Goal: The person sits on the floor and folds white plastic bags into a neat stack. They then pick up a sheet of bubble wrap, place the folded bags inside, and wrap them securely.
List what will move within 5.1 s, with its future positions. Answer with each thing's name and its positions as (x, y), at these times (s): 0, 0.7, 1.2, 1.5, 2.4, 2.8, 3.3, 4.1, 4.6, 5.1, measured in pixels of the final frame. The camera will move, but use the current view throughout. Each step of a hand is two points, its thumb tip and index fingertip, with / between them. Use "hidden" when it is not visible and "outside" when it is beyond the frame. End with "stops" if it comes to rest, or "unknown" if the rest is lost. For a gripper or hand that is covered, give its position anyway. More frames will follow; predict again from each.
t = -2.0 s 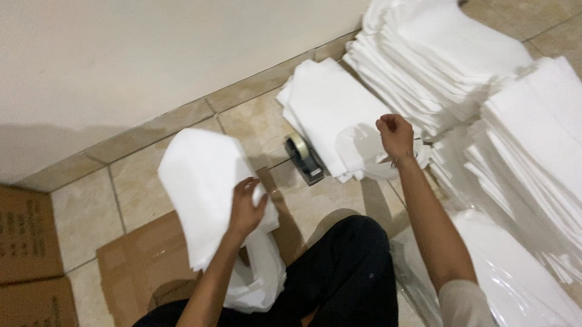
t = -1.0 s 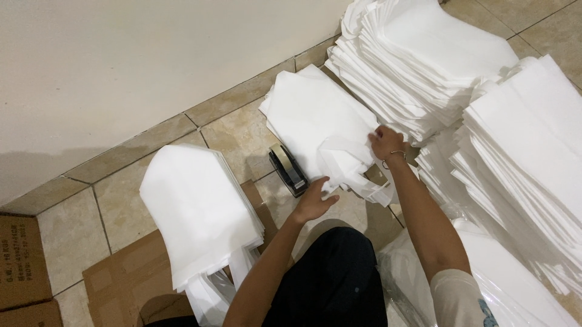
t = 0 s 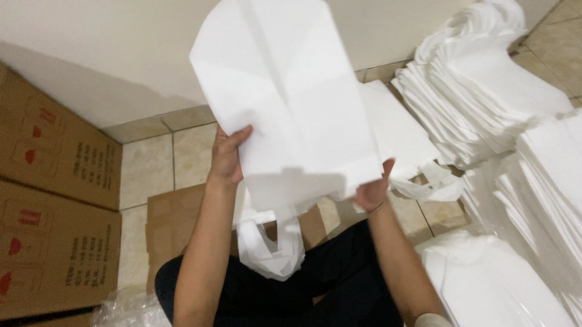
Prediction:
white tote bag: (287, 104) (258, 172) (258, 171) (258, 172) (251, 173) (251, 173) (251, 173) (251, 173) hidden hidden
white tote bag: (394, 129) (394, 129) (394, 129) (394, 129) (376, 133) (374, 135) (385, 129) (312, 118) (276, 154) (262, 175)
left hand: (250, 129)/(241, 109) (232, 190)/(221, 177) (229, 189)/(221, 176) (230, 189)/(222, 178) (379, 171)/(366, 164) (382, 173)/(371, 167) (388, 169)/(372, 163) (295, 144)/(294, 124) (232, 164)/(239, 152) (237, 199)/(231, 191)
right hand: (394, 154)/(355, 145) (284, 243)/(283, 243) (287, 241)/(284, 228) (291, 236)/(290, 232) (421, 153)/(436, 151) (420, 154)/(439, 148) (444, 132)/(447, 131) (479, 180)/(461, 171) (305, 184)/(304, 167) (289, 193)/(299, 185)

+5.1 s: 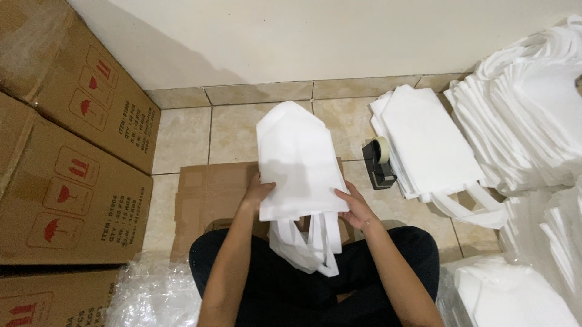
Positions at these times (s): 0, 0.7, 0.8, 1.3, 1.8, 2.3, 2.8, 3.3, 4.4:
white tote bag: (429, 142) (429, 142) (429, 142) (429, 142) (429, 142) (429, 142) (429, 142) (427, 141) (371, 124)
left hand: (275, 184)/(267, 175) (267, 174)/(254, 161) (267, 174)/(254, 161) (267, 174)/(256, 163) (279, 175)/(258, 167) (279, 170)/(258, 158) (411, 168)/(399, 157) (434, 177)/(412, 169) (373, 130)/(360, 113)
right hand: (333, 188)/(340, 181) (323, 228)/(331, 198) (324, 231)/(326, 204) (325, 234)/(323, 210) (334, 186)/(343, 181) (344, 185)/(349, 179) (462, 164)/(467, 161) (472, 175)/(484, 170) (415, 194)/(438, 172)

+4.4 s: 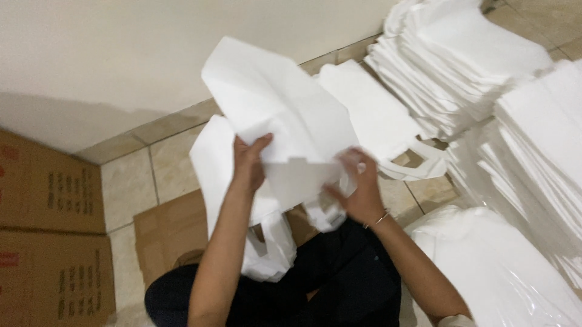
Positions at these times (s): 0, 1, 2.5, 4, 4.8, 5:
white tote bag: (282, 123) (233, 173) stops
white tote bag: (371, 109) (371, 109) (371, 109) (359, 117) (373, 131) (356, 143)
left hand: (272, 133)/(257, 118) (212, 201)/(199, 189) (212, 192)/(205, 198) (377, 159)/(362, 155) (338, 114)/(342, 114) (342, 140)/(320, 121)
right hand: (325, 184)/(340, 156) (273, 241)/(271, 222) (257, 181)/(267, 175) (402, 134)/(419, 127) (367, 176)/(373, 171) (334, 204)/(331, 210)

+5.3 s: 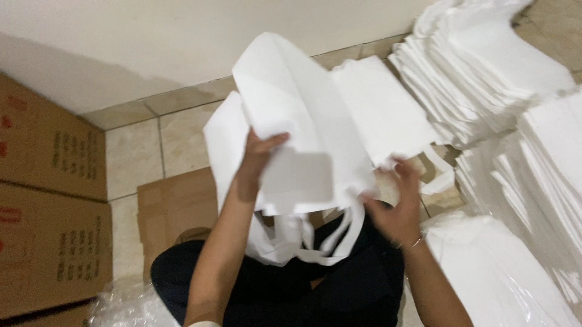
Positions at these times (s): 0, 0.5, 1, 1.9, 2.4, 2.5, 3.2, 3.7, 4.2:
white tote bag: (300, 132) (243, 161) (248, 156) stops
white tote bag: (382, 109) (382, 109) (382, 109) (382, 109) (379, 111) (379, 111) (400, 117) (372, 114) (327, 147)
left hand: (289, 141)/(272, 116) (224, 175)/(216, 164) (227, 167)/(205, 155) (277, 155)/(268, 139) (384, 157)/(367, 148) (386, 158)/(369, 149) (397, 131)/(377, 137) (342, 112)/(343, 107) (285, 131)/(293, 120)
right hand: (361, 194)/(379, 168) (282, 228)/(273, 216) (283, 237)/(278, 229) (377, 157)/(379, 151) (422, 132)/(438, 129) (420, 132)/(436, 129) (413, 136)/(412, 131) (422, 182)/(418, 166) (384, 149)/(359, 140)

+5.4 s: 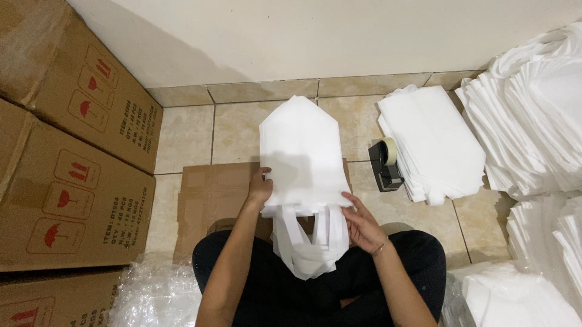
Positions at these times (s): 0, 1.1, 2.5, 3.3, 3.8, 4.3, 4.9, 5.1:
left hand: (269, 181)/(270, 170) (314, 147)/(302, 130) (316, 158)/(299, 134) (314, 156)/(298, 136) (314, 155)/(297, 135) (313, 158)/(297, 140) stops
right hand: (344, 209)/(344, 196) (316, 141)/(320, 134) (307, 136)/(304, 133) (306, 126)/(309, 118) (306, 132)/(300, 126) (300, 139)/(298, 139) (297, 126)/(311, 114) (299, 124)/(313, 113)

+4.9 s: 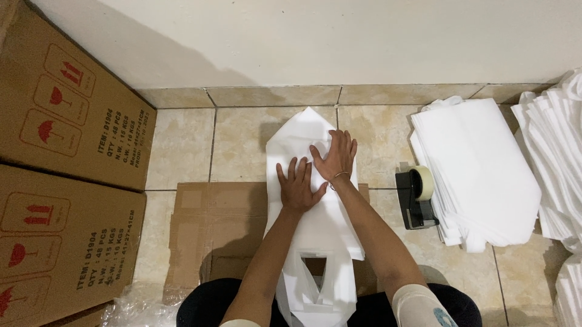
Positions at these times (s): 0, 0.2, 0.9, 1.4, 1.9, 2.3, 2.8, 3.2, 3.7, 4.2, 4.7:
right hand: (311, 147)/(329, 133) (314, 144)/(332, 131) (325, 147)/(328, 147) (316, 155)/(315, 155) (311, 148)/(324, 135) (315, 139)/(333, 124) (322, 142)/(322, 139) (323, 154)/(317, 153) (314, 147)/(321, 135) (322, 140)/(328, 126) (322, 141)/(324, 139)

